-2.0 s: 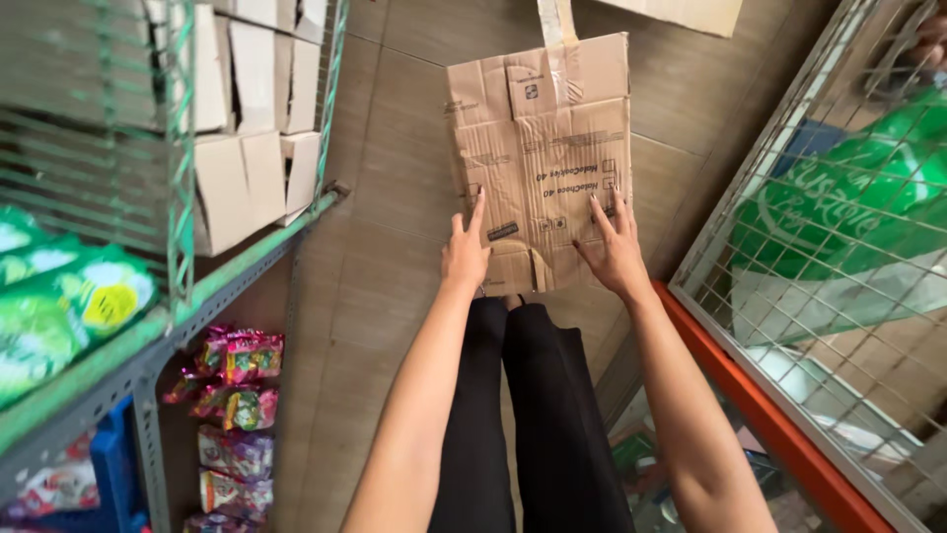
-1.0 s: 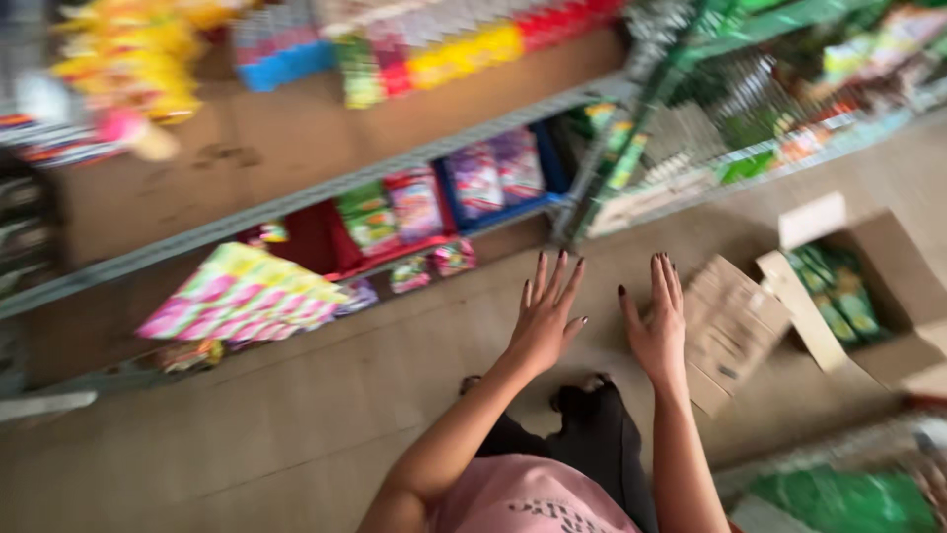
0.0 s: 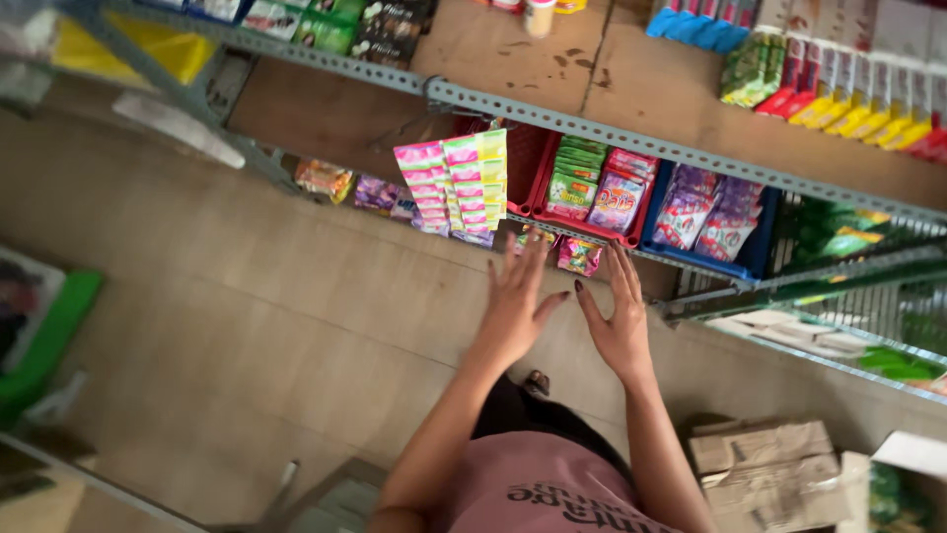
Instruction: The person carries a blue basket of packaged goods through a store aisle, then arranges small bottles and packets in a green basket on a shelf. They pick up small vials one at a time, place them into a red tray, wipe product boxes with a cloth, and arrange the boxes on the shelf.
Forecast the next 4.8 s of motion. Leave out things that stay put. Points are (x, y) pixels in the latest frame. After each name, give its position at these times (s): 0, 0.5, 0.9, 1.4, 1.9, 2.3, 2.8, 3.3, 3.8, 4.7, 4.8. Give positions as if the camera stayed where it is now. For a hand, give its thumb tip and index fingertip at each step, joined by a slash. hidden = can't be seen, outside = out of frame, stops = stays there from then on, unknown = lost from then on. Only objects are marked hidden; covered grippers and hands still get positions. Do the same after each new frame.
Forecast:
hanger of pink and yellow sachets: (456, 181) (456, 181) (470, 182) (470, 194) (493, 220) (498, 202) (513, 188) (497, 177) (492, 170) (529, 190) (529, 190)
left hand: (564, 297)/(542, 237) (427, 193)/(403, 149) (418, 125)/(413, 97) (431, 132)/(441, 135) (449, 156)/(458, 160) (478, 132)/(482, 146) (484, 141)/(492, 144) (474, 137)/(488, 120) (458, 134)/(472, 114) (638, 315)/(684, 277) (678, 356)/(728, 321)
right hand: (579, 286)/(610, 237) (492, 211)/(511, 166) (459, 215)/(482, 178) (484, 244)/(520, 214) (507, 246)/(546, 216) (507, 244)/(549, 208) (504, 245)/(545, 208) (497, 140)/(567, 107) (483, 128)/(563, 80) (692, 316)/(774, 331) (749, 367)/(844, 392)

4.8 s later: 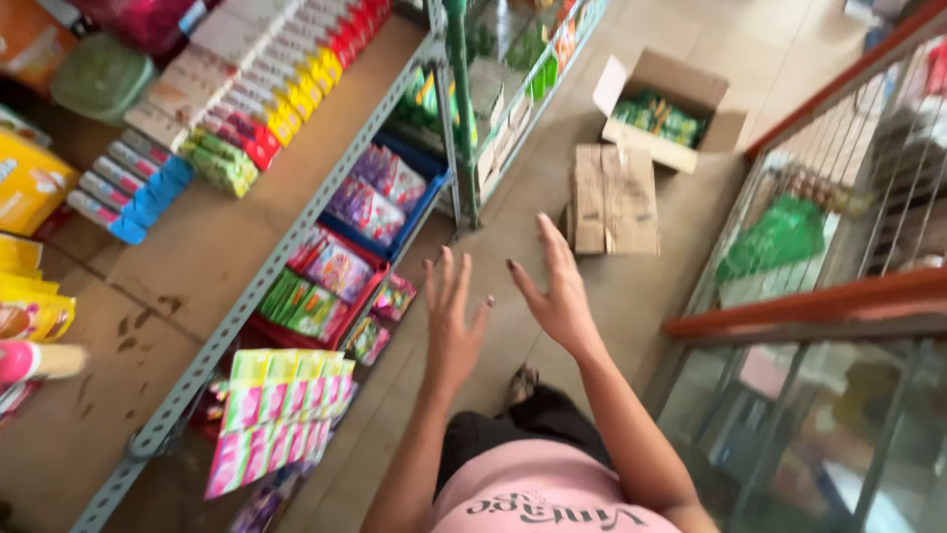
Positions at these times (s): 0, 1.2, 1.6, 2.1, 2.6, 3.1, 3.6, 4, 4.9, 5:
left hand: (488, 300)/(464, 253) outside outside outside outside outside outside outside stops
right hand: (506, 259)/(539, 200) outside outside outside outside outside outside outside outside outside

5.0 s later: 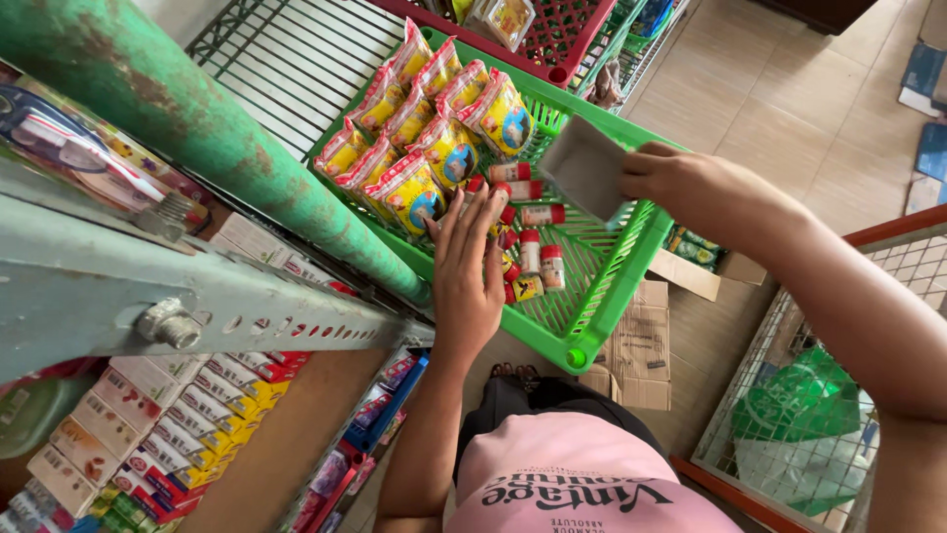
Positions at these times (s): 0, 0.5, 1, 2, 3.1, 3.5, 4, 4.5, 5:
small open blue display box: (589, 170) (592, 167) (608, 175) stops
small red-capped bottle: hidden hidden hidden (625, 238) (839, 331) (944, 411) (913, 407) (841, 334) (690, 203)
small red-capped bottle: hidden hidden hidden hidden (737, 331) (801, 370) (802, 356) (737, 310) (541, 202)
left hand: (495, 244)/(496, 196) (488, 241)/(485, 194) (477, 240)/(476, 192) (498, 255)/(504, 210) (717, 346)/(744, 310) (802, 395)/(802, 358) (786, 368)/(811, 341) (716, 326)/(743, 284) (544, 220)/(537, 189)
right hand: (665, 197)/(627, 196) (579, 219)/(560, 154) (599, 219)/(566, 176) (613, 249)/(622, 221) (825, 350)/(815, 308) (901, 420)/(905, 381) (875, 426)/(911, 403) (842, 359)/(852, 330) (694, 228)/(704, 190)

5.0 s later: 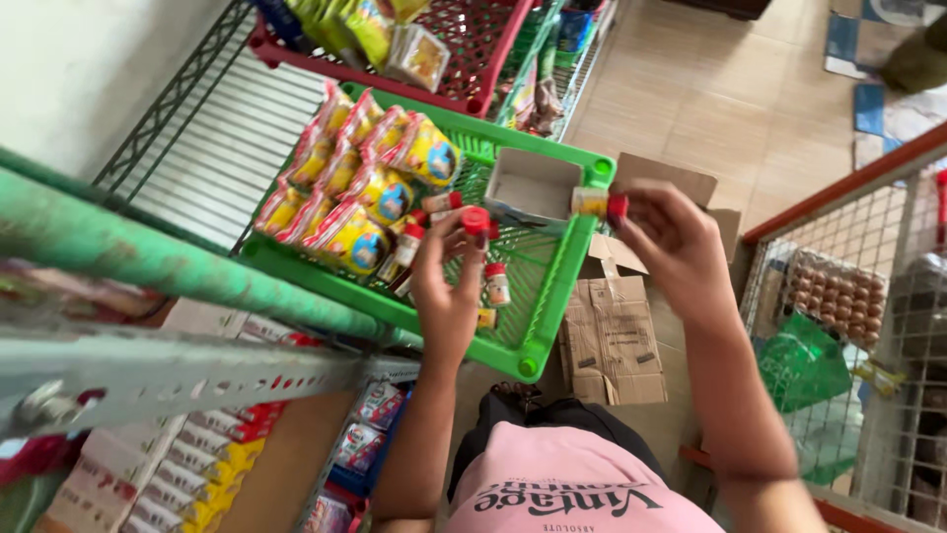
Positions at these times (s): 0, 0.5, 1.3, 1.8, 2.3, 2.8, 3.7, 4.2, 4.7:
small red-capped bottle: (598, 204) (519, 172) (505, 166) stops
small red-capped bottle: (473, 225) (484, 234) (490, 233) (487, 233) (498, 252) (513, 242) (531, 172) stops
left hand: (479, 241)/(468, 213) (487, 249)/(476, 218) (493, 249)/(482, 217) (487, 241)/(484, 214) (518, 263)/(482, 208) (514, 263)/(492, 217) (480, 241)/(478, 220) (466, 243)/(466, 223) (427, 268)/(430, 242)
right hand: (616, 225)/(618, 189) (528, 175)/(513, 151) (526, 180)/(525, 156) (554, 228)/(539, 209) (516, 243)/(503, 222) (534, 247)/(521, 216) (536, 175)/(527, 157) (526, 219)/(519, 189) (486, 337)/(458, 304)

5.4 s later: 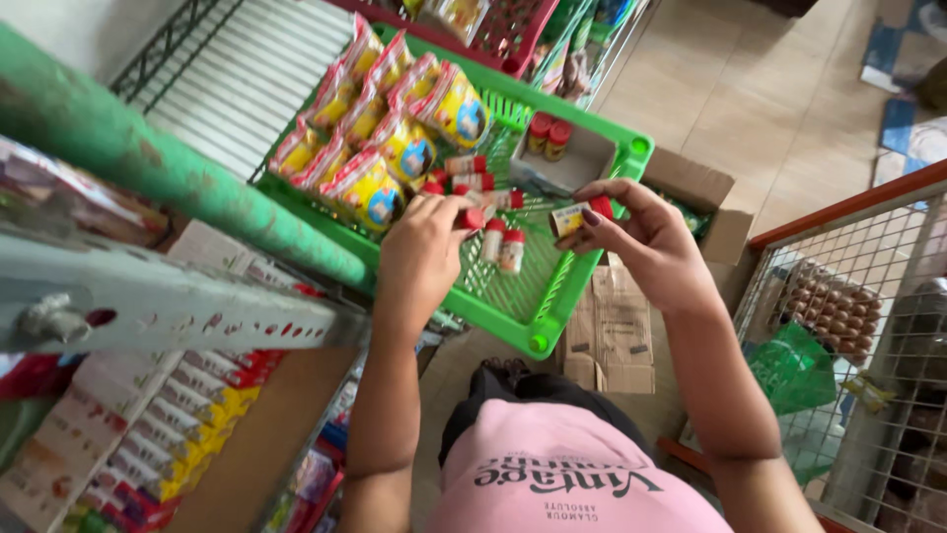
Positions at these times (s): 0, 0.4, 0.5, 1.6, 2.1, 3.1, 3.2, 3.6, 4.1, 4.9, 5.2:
small red-capped bottle: (580, 216) (586, 197) (593, 194) (575, 150) stops
small red-capped bottle: (471, 219) (504, 165) (485, 164) (505, 183) (530, 204) (609, 152) (602, 153) (600, 154) stops
left hand: (462, 229)/(466, 210) (502, 172)/(490, 142) (482, 175)/(469, 146) (504, 188)/(498, 161) (521, 210)/(524, 177) (499, 188)/(507, 168) (500, 190)/(508, 170) (502, 191)/(512, 170) (507, 191)/(514, 173) (506, 188)/(514, 171) (500, 179)/(506, 165)
right hand: (593, 219)/(582, 196) (608, 210)/(600, 183) (612, 206)/(607, 176) (584, 147)/(583, 121) (537, 235)/(540, 169) (612, 159)/(610, 130) (605, 164)/(600, 134) (596, 162)/(597, 133) (592, 165)/(604, 138) (577, 160)/(601, 115) (567, 189)/(582, 146)

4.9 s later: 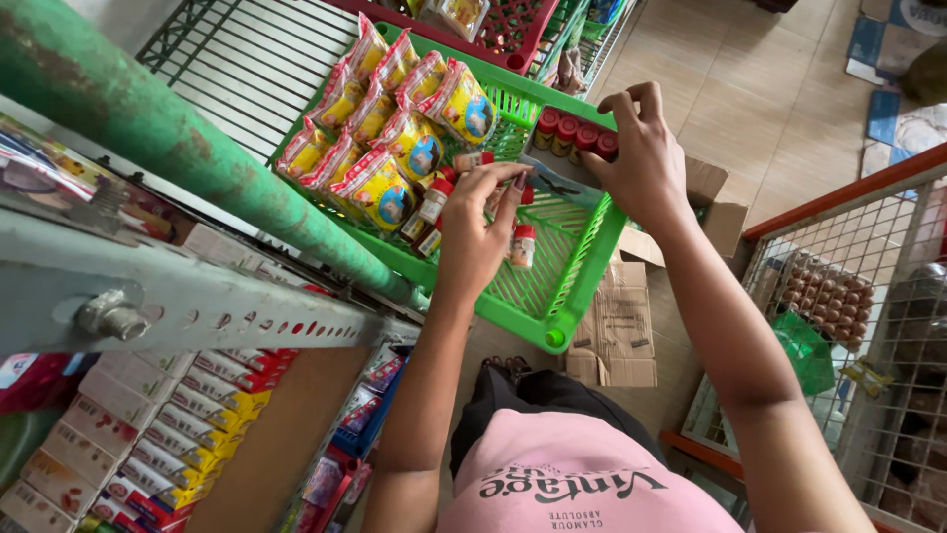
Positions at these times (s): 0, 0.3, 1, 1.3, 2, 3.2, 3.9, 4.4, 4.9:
small red-capped bottle: (435, 200) (435, 200) (435, 200) (443, 191) (550, 250) (642, 214) (561, 141) (538, 140) (539, 141)
small red-capped bottle: hidden hidden hidden hidden (451, 204) (550, 202) (520, 186) (519, 183) (532, 195)
left hand: (517, 183)/(523, 166) (510, 175)/(515, 160) (466, 259)/(462, 213) (467, 262)/(442, 210) (447, 222)/(446, 214) (555, 214)/(542, 188) (531, 199)/(515, 170) (528, 193)/(510, 166) (533, 201)/(524, 174)
right hand: (583, 155)/(606, 109) (576, 183)/(590, 139) (491, 231)/(481, 193) (465, 231)/(448, 192) (569, 259)/(560, 231) (655, 240)/(662, 208) (573, 154)/(568, 122) (543, 153)/(540, 119) (616, 201)/(595, 166)

